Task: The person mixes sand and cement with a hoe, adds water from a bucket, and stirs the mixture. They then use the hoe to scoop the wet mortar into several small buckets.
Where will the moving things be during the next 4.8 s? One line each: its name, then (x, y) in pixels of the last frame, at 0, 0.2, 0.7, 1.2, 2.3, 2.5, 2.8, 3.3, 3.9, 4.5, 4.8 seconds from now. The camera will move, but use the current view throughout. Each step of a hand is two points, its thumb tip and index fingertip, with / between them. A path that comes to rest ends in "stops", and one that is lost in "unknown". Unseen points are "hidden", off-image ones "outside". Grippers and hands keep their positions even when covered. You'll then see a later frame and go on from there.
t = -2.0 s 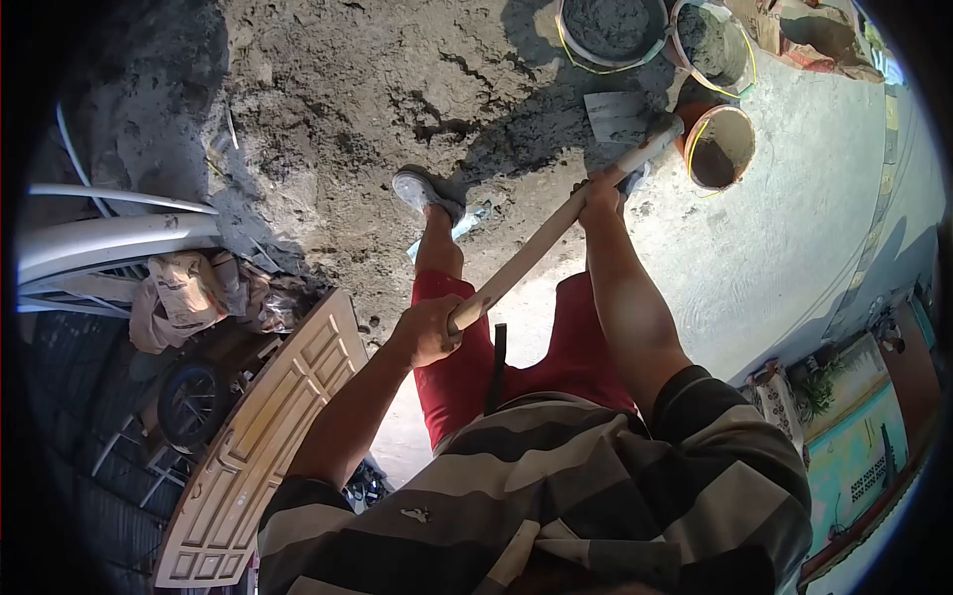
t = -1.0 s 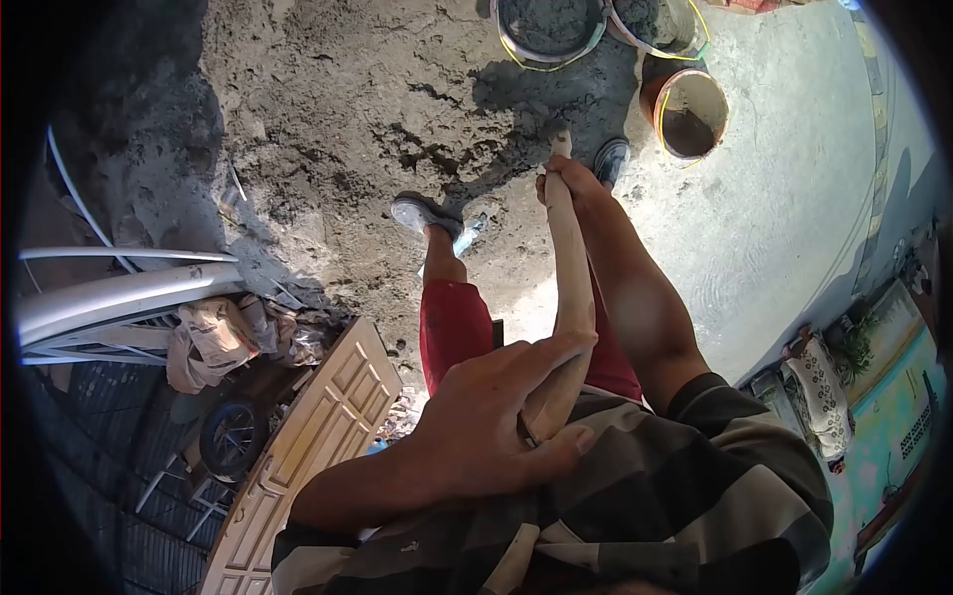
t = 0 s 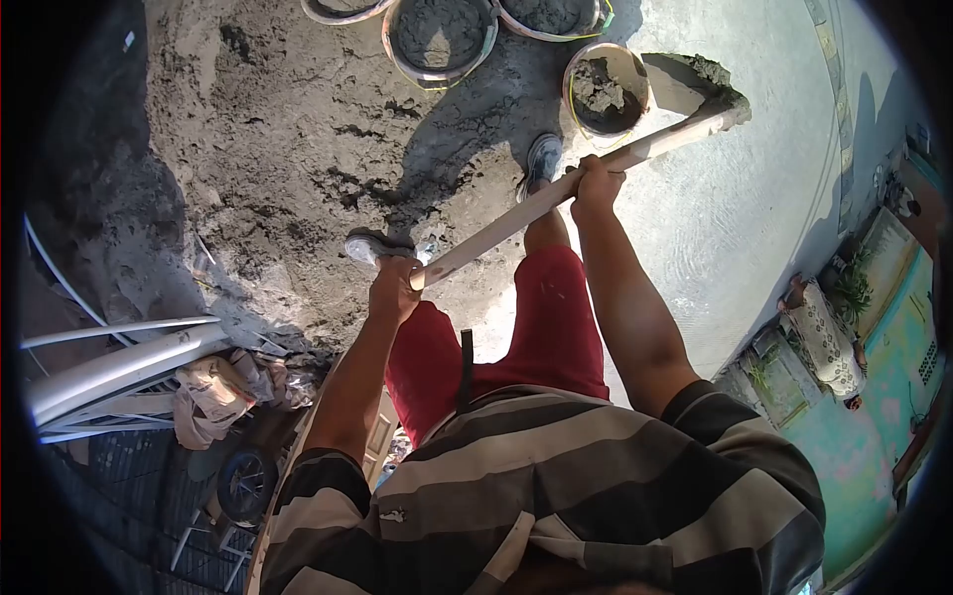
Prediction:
wooden-handled hoe: (566, 187) (582, 231) (445, 235) (425, 244) (442, 252) (507, 261) (523, 204) (540, 225) (343, 218) (314, 275) (326, 285)
left hand: (429, 287)/(421, 268) (466, 390)/(456, 359) (385, 364)/(383, 339) (350, 362)/(350, 334) (408, 462)/(399, 382) (388, 525)/(398, 447) (358, 313)/(365, 289) (393, 345)/(393, 318) (277, 318)/(274, 297) (307, 396)/(300, 383) (329, 410)/(319, 393)
right hand: (585, 160)/(605, 163) (590, 193)/(600, 191) (456, 196)/(468, 198) (442, 202)/(464, 209) (462, 206)/(464, 210) (537, 195)/(530, 204) (563, 159)/(574, 168) (558, 196)/(567, 194) (369, 179)/(381, 185) (320, 242)/(335, 238) (337, 257)/(347, 249)

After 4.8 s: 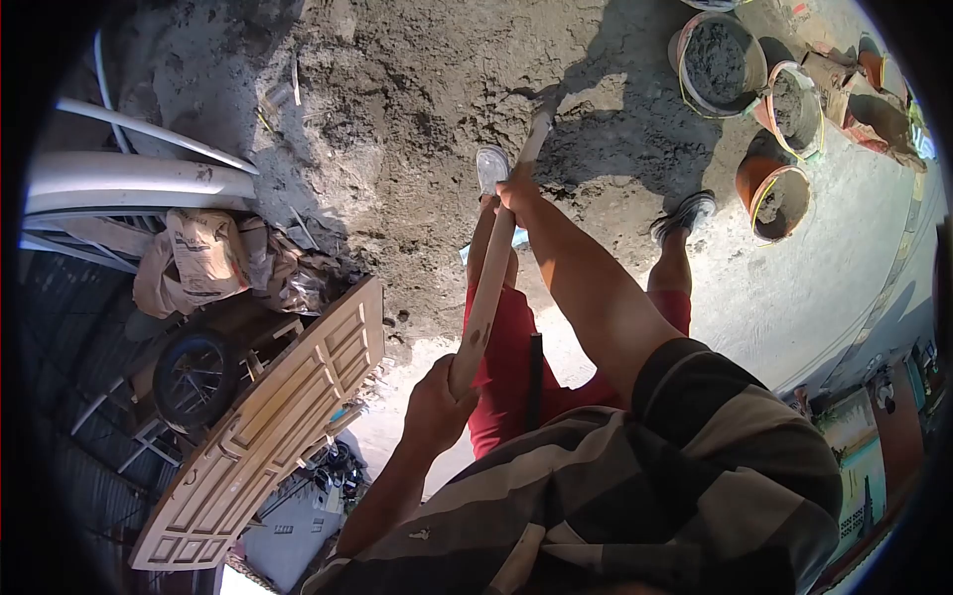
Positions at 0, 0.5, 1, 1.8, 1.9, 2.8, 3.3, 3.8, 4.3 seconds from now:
wooden-handled hoe: (506, 220) (723, 277) (766, 307) (699, 298) (650, 274) (586, 241) (778, 325) (748, 283) (561, 162)
left hand: (479, 394)/(457, 361) (702, 520)/(723, 435) (628, 352)/(630, 333) (584, 419)/(588, 396) (544, 392)/(545, 366) (568, 410)/(560, 340) (636, 438)/(651, 395) (586, 310)/(592, 297) (544, 356)/(531, 344)
right hand: (499, 188)/(510, 185) (684, 214)/(678, 217) (781, 279)/(774, 280) (703, 266)/(697, 266) (660, 238)/(655, 240) (575, 199)/(574, 205) (783, 292)/(774, 294) (763, 271)/(758, 268) (548, 129)/(561, 126)

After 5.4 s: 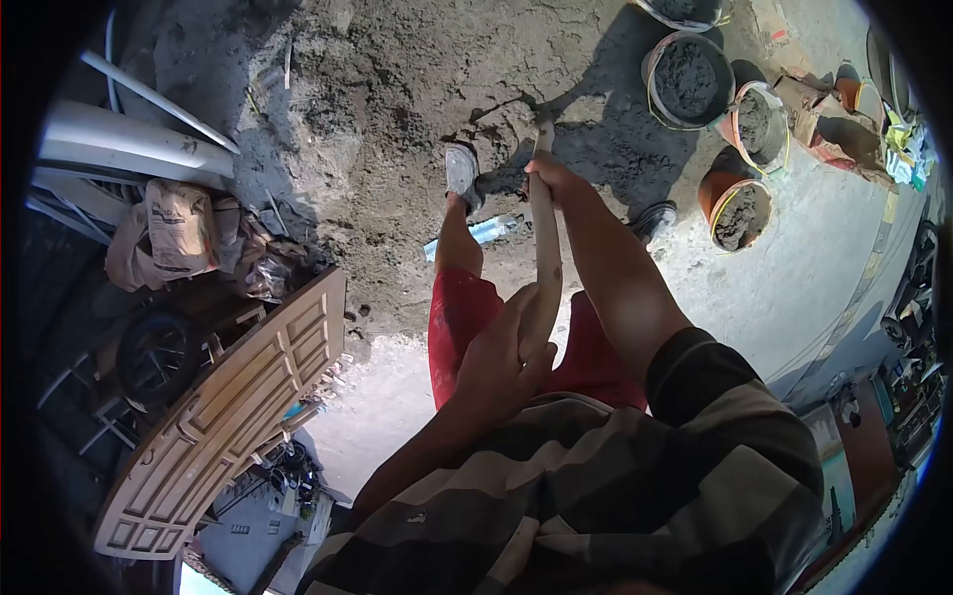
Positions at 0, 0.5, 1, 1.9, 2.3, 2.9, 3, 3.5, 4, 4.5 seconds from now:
wooden-handled hoe: (541, 199) (735, 328) (703, 270) (575, 72) (555, 123) (555, 248) (580, 268) (795, 357) (762, 182) (855, 201)
left hand: (552, 350)/(527, 297) (609, 480)/(643, 411) (591, 288)/(592, 278) (567, 232)/(553, 210) (526, 280)/(514, 258) (562, 390)/(533, 351) (595, 397)/(563, 342) (753, 528)/(792, 474) (608, 195)/(607, 169) (780, 286)/(796, 223)
right hand: (523, 172)/(524, 170) (730, 286)/(718, 288) (721, 258)/(718, 261) (559, 29)/(569, 36) (547, 91)/(577, 93) (533, 228)/(538, 226) (553, 243)/(551, 242) (762, 289)/(752, 285) (774, 165)/(765, 178) (829, 174)/(819, 173)

